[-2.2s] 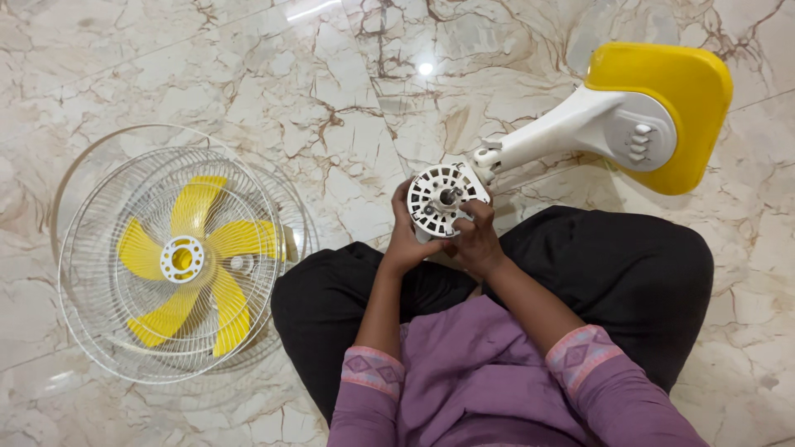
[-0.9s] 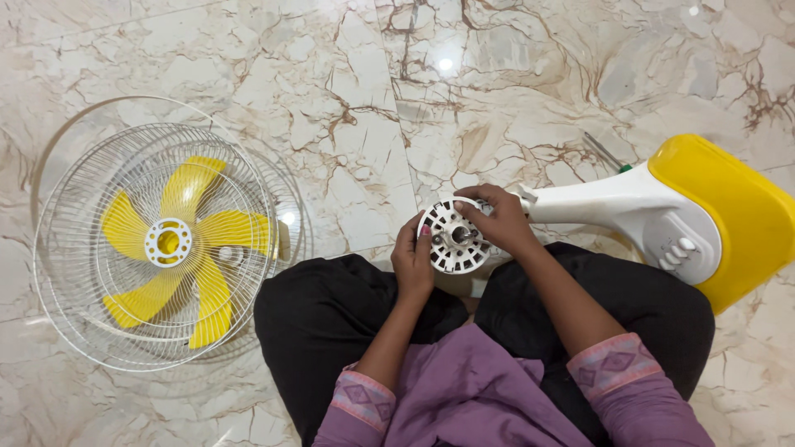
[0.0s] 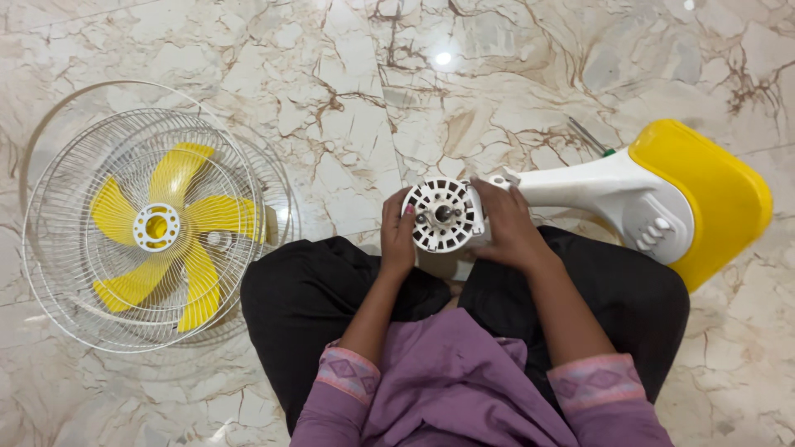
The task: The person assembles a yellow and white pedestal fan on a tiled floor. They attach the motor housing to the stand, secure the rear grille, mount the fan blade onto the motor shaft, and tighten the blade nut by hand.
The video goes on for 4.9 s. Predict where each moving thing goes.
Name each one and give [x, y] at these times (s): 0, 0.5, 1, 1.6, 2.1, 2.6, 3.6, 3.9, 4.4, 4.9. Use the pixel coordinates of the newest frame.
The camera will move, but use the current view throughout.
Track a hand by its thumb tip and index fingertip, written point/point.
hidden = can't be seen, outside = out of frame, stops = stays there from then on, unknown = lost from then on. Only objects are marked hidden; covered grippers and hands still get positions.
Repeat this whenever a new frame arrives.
yellow and white fan stand with motor: [604, 189] [602, 190] [598, 189] [609, 186] [594, 166] [601, 168] [610, 201] [611, 199] [614, 204] [594, 181]
left hand: [409, 207]/[410, 189] [405, 208]/[406, 187] [403, 206]/[407, 188] [405, 206]/[409, 187] [405, 207]/[408, 187] [404, 202]/[407, 182] [410, 189]/[415, 198] [411, 191]/[424, 187] [412, 197]/[419, 189] [417, 219]/[406, 203]
right hand: [471, 253]/[475, 181] [458, 230]/[455, 177] [658, 248]/[724, 240] [713, 186]/[749, 180] [687, 151]/[735, 133] [456, 195]/[466, 168] [448, 185]/[452, 188] [448, 185]/[450, 184] [439, 188]/[441, 190] [435, 183]/[438, 174]

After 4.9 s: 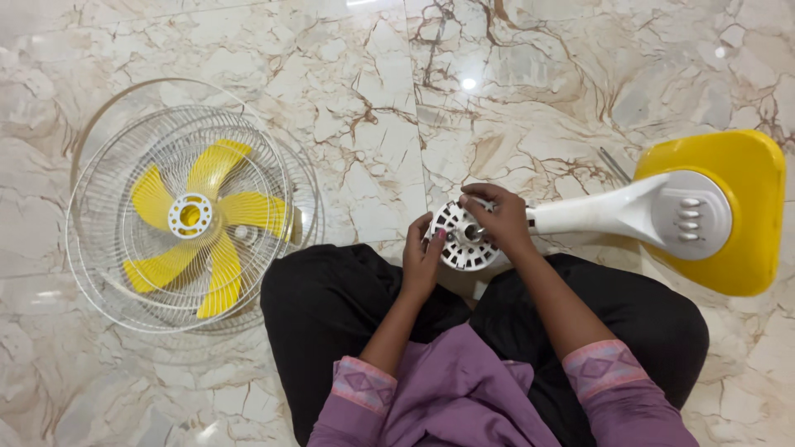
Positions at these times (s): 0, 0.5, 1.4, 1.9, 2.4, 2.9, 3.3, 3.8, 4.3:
yellow and white fan stand with motor: [624, 211] [622, 212] [616, 165] [611, 150] [606, 142] [608, 147] [605, 161] [608, 153] [603, 141]
left hand: [441, 232]/[431, 215] [437, 234]/[432, 218] [455, 247]/[435, 218] [449, 222]/[451, 212] [443, 234]/[447, 223] [449, 189]/[448, 199] [446, 186]/[447, 202] [445, 190]/[441, 210] [448, 189]/[447, 189]
right hand: [464, 199]/[467, 190] [487, 258]/[474, 200] [461, 268]/[450, 200] [465, 273]/[453, 196] [464, 279]/[454, 204] [458, 272]/[455, 192] [502, 223]/[520, 206] [496, 216]/[488, 223] [516, 201]/[494, 195]

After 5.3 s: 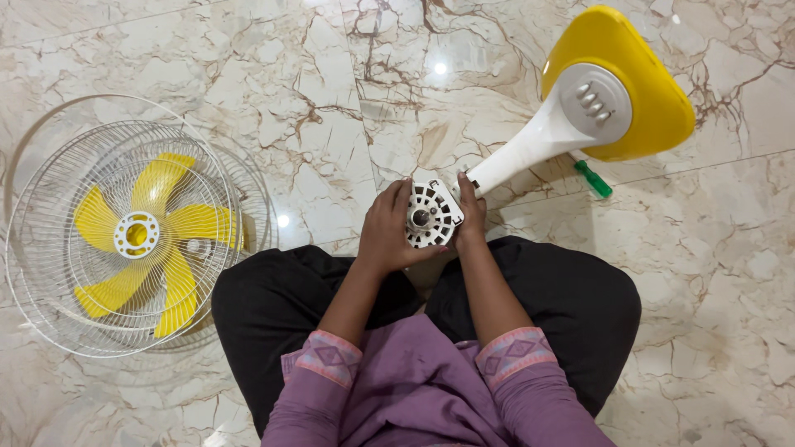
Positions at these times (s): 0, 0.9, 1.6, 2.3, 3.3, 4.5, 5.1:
yellow and white fan stand with motor: [549, 130] [546, 129] [558, 150] [553, 149] [553, 147] [554, 130] [560, 133]
left hand: [442, 245]/[405, 180] [399, 205]/[399, 189] [391, 201]/[397, 200] [391, 207]/[396, 198] [426, 257]/[398, 191] [440, 251]/[398, 184] [438, 248]/[402, 179]
right hand: [463, 175]/[457, 177] [415, 184]/[423, 181] [415, 187]/[421, 188] [416, 183]/[419, 179] [428, 251]/[430, 190] [426, 237]/[434, 171] [424, 245]/[432, 199]

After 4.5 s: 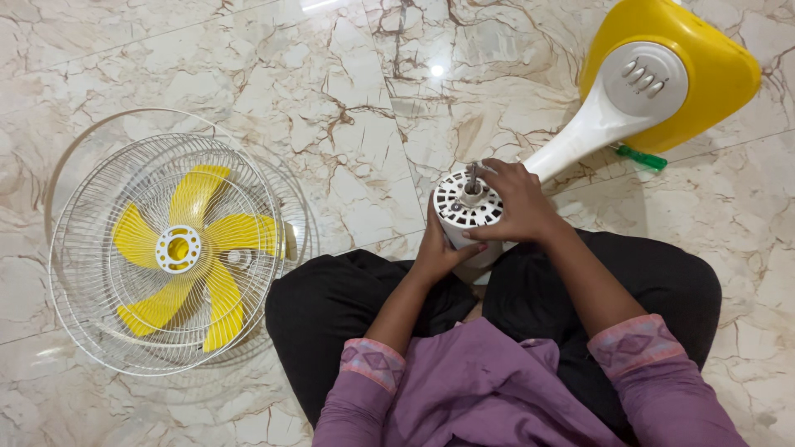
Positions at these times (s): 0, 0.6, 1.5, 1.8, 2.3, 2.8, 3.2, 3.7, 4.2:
yellow and white fan stand with motor: [596, 122] [602, 124] [601, 133] [621, 144] [623, 151] [631, 172] [641, 186] [642, 200] [631, 207]
left hand: [485, 250]/[437, 187] [482, 247]/[441, 181] [456, 225]/[437, 215] [445, 223]/[434, 214] [445, 225]/[431, 206] [445, 221]/[436, 194] [440, 217]/[443, 188] [437, 208]/[437, 184] [441, 211]/[442, 185]
right hand: [471, 237]/[474, 171] [470, 244]/[475, 198] [460, 242]/[463, 171] [455, 251]/[464, 176] [486, 224]/[472, 171] [453, 179]/[456, 177] [455, 177]/[459, 174] [460, 174]/[463, 174] [495, 183]/[492, 187]

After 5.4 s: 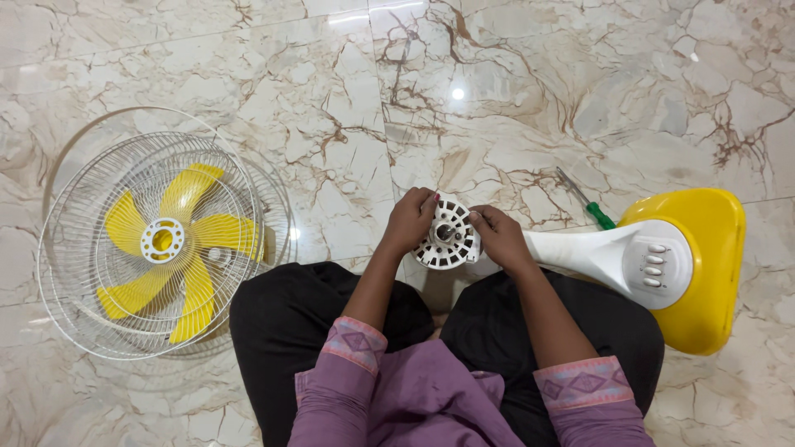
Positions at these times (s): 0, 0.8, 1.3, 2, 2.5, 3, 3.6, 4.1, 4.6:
yellow and white fan stand with motor: [599, 255] [600, 253] [599, 243] [579, 171] [566, 158] [567, 156] [578, 154] [578, 173] [586, 207]
left hand: [436, 197]/[435, 197] [457, 215]/[453, 212] [453, 222]/[451, 212] [422, 208]/[428, 196] [402, 209]/[412, 201] [408, 219]/[411, 215] [401, 231]/[410, 224] [402, 218]/[411, 210] [391, 227]/[392, 212]
right hand: [472, 215]/[469, 216] [470, 221]/[469, 219] [469, 226]/[468, 224] [453, 208]/[449, 201] [456, 200]/[454, 191] [442, 274]/[426, 203] [428, 286]/[417, 213] [421, 277]/[420, 205] [415, 271]/[429, 198]

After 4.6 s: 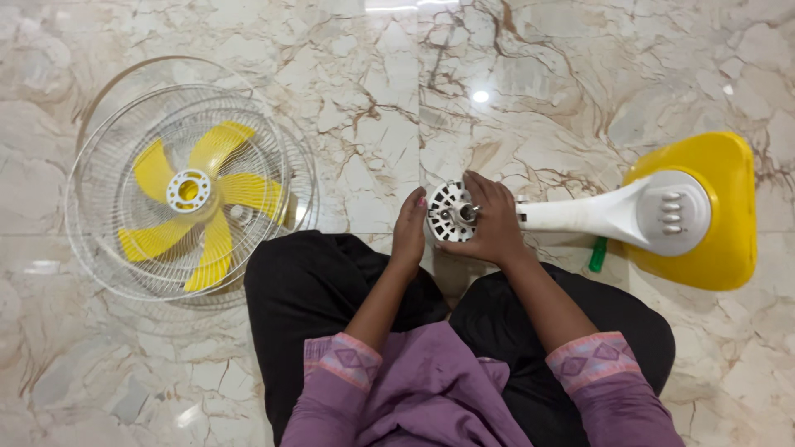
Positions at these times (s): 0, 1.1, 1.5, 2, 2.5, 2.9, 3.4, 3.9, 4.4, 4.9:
white wire rear grille: [188, 190] [198, 188] [199, 187] [335, 160] [481, 214] [478, 202] [471, 203] [471, 201] [460, 199] [460, 199]
white plastic lock nut: [240, 212] [240, 212] [240, 212] [240, 212] [240, 212] [240, 212] [240, 212] [240, 212] [244, 212] [271, 203]
left hand: [422, 202]/[423, 190] [223, 270]/[226, 268] [194, 277]/[197, 273] [259, 332]/[246, 277] [360, 317]/[358, 268] [367, 294]/[363, 249] [367, 286]/[361, 249] [227, 229]/[214, 220] [250, 216]/[235, 210] [284, 217]/[260, 197]
right hand: [442, 244]/[466, 174] [504, 236]/[528, 189] [513, 222]/[535, 183] [597, 241]/[561, 183] [622, 274]/[627, 244] [606, 260]/[614, 233] [583, 253]/[609, 236] [575, 266]/[621, 241] [559, 281]/[592, 255] [454, 275]/[466, 240]

